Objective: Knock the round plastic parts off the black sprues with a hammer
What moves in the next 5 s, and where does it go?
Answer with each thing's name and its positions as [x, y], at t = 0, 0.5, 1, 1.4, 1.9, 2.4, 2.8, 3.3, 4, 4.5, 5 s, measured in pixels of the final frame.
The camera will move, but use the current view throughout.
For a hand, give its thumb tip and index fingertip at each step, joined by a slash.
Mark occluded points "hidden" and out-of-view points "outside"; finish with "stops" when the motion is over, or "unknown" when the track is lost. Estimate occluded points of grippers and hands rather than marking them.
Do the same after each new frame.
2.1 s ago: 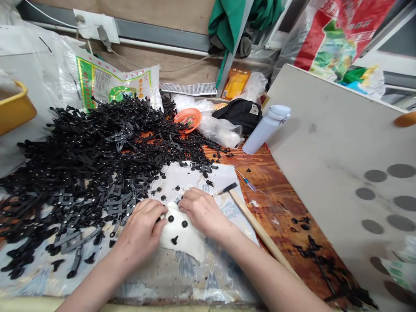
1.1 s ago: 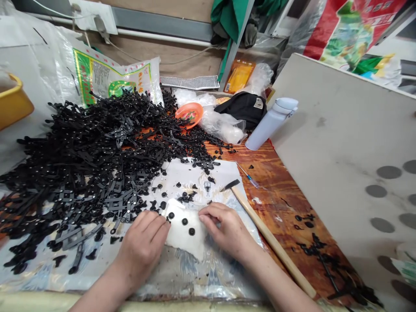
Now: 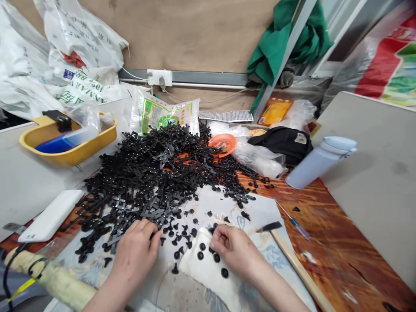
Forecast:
wooden-handled hammer: [296, 264] [296, 264] [296, 264] [296, 264] [296, 264] [296, 264] [296, 264] [314, 284] [311, 296] [314, 300] [314, 301]
black cross-shaped plastic piece: hidden [158, 199] [209, 308] outside [216, 302] outside outside [218, 311] [224, 305] stops
left hand: [159, 229]/[158, 235] [163, 207]/[160, 217] [216, 292]/[210, 309] [226, 309]/outside [227, 301]/[218, 294] outside [218, 284]/[213, 308] [227, 271]/[226, 291] [235, 273]/[230, 287] [234, 273]/[227, 282] [235, 274]/[227, 284]
right hand: [215, 241]/[217, 247] [231, 246]/[233, 255] [228, 269]/[223, 263] [238, 280]/[231, 274] outside outside [285, 280]/[283, 269] [299, 271]/[288, 261] [292, 281]/[278, 274] [292, 281]/[281, 280] [293, 282]/[283, 282]

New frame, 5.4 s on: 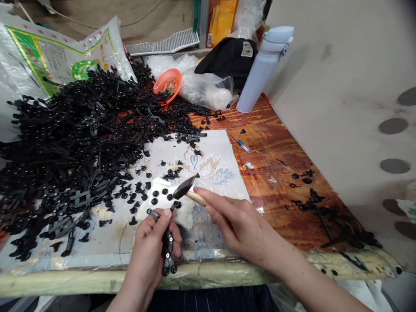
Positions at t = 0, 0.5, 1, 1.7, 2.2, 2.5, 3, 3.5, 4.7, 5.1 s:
wooden-handled hammer: [224, 217] [210, 222] [219, 214] [236, 213] [235, 219] [217, 217] [217, 218] [222, 211] [242, 220] [246, 220]
black cross-shaped plastic piece: [167, 237] [165, 239] [163, 238] [165, 238] [164, 236] [163, 237] [161, 238] [157, 235] [162, 235] [167, 236]
left hand: [174, 208]/[173, 221] [173, 207]/[171, 226] [172, 207]/[168, 228] [173, 207]/[170, 226] [174, 206]/[169, 228] [173, 205]/[169, 227] [174, 207]/[167, 223] [174, 206]/[167, 225] [173, 208]/[172, 222] [176, 210]/[171, 224]
right hand: [213, 208]/[197, 189] [215, 217]/[194, 194] [219, 206]/[200, 183] [219, 205]/[203, 184] [222, 214]/[202, 190] [213, 217]/[192, 197] [216, 217]/[193, 197] [217, 209]/[194, 191] [213, 214]/[196, 200] [213, 213]/[199, 200]

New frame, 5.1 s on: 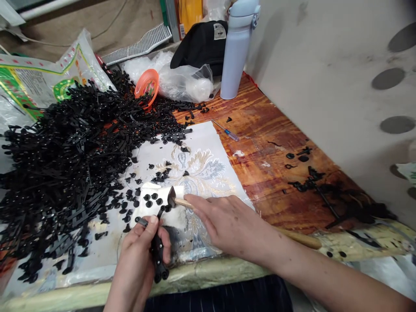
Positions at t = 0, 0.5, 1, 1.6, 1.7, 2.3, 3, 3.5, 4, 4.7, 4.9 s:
wooden-handled hammer: [223, 216] [220, 217] [221, 219] [212, 221] [208, 218] [205, 218] [223, 205] [224, 214] stops
black cross-shaped plastic piece: [155, 242] [159, 241] [159, 242] [156, 247] [155, 248] [152, 247] [145, 244] [141, 227] [143, 227] [148, 226] [148, 225]
round black plastic cap: [168, 208] [168, 208] [168, 208] [168, 208] [168, 208] [168, 208] [166, 211] [168, 216] [168, 224] stops
left hand: [162, 214]/[160, 229] [163, 215]/[165, 226] [164, 215]/[166, 230] [163, 217]/[165, 240] [162, 217]/[164, 240] [158, 214]/[158, 245] [157, 211]/[158, 242] [151, 215]/[145, 238] [149, 212]/[147, 233] [153, 212]/[144, 235] [154, 211]/[148, 231]
right hand: [201, 211]/[187, 199] [202, 216]/[185, 201] [200, 214]/[185, 201] [195, 218]/[176, 201] [194, 219]/[175, 203] [194, 215]/[172, 200] [205, 196]/[186, 184] [199, 207]/[182, 195] [199, 204]/[184, 194] stops

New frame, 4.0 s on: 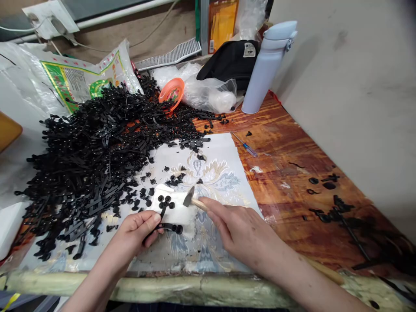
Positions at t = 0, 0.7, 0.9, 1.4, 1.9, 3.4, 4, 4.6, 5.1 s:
wooden-handled hammer: [237, 227] [237, 226] [237, 226] [217, 222] [212, 213] [218, 221] [212, 211] [219, 218] [216, 219]
round black plastic cap: [178, 229] [180, 228] [179, 229] [178, 231] [177, 234] hidden [172, 236] [171, 235] [169, 235]
round black plastic cap: [172, 205] [172, 205] [172, 205] [172, 205] [172, 205] [172, 205] [172, 205] [174, 211] [176, 217]
right hand: [214, 214]/[199, 201] [214, 212]/[199, 200] [215, 214]/[201, 200] [195, 209]/[176, 189] [197, 202]/[181, 186] [196, 216]/[181, 202] [198, 203]/[183, 187] [195, 213]/[181, 200] [194, 213]/[180, 201]

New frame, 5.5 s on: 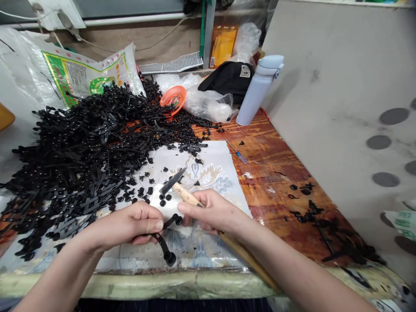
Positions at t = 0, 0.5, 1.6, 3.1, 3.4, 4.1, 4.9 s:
wooden-handled hammer: [214, 224] [206, 226] [199, 212] [209, 228] [210, 225] [193, 233] [206, 216]
black cross-shaped plastic piece: [158, 234] [159, 226] [159, 235] [163, 235] [161, 234] [154, 248] [140, 220]
round black plastic cap: [170, 258] hidden [181, 243] [182, 244] [179, 243] hidden hidden
left hand: [170, 223]/[148, 239] [164, 232]/[167, 222] [159, 219]/[153, 238] [165, 218]/[153, 237] [165, 219]/[154, 238] [158, 241]/[161, 229] [153, 203]/[149, 222]
right hand: [177, 206]/[189, 215] [179, 221]/[187, 218] [175, 206]/[179, 210] [196, 223]/[182, 205] [192, 218]/[182, 209] [160, 219]/[167, 221] [187, 203]/[186, 208]

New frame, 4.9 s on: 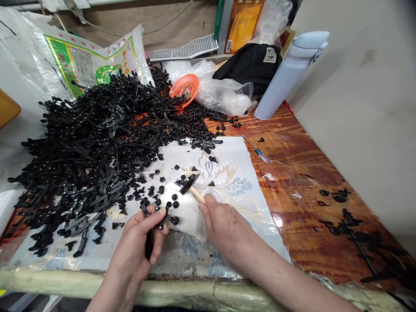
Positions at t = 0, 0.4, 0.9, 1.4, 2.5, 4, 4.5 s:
wooden-handled hammer: [224, 222] [224, 223] [223, 222] [224, 226] [223, 226] [238, 184] hidden
left hand: [167, 206]/[163, 227] [172, 203]/[164, 220] [173, 205]/[162, 215] stops
right hand: [202, 206]/[201, 211] [203, 206]/[200, 207] [204, 206]/[202, 209] [202, 211]/[192, 200] [204, 217]/[185, 193] [221, 187]/[219, 178] [165, 139]/[169, 133]

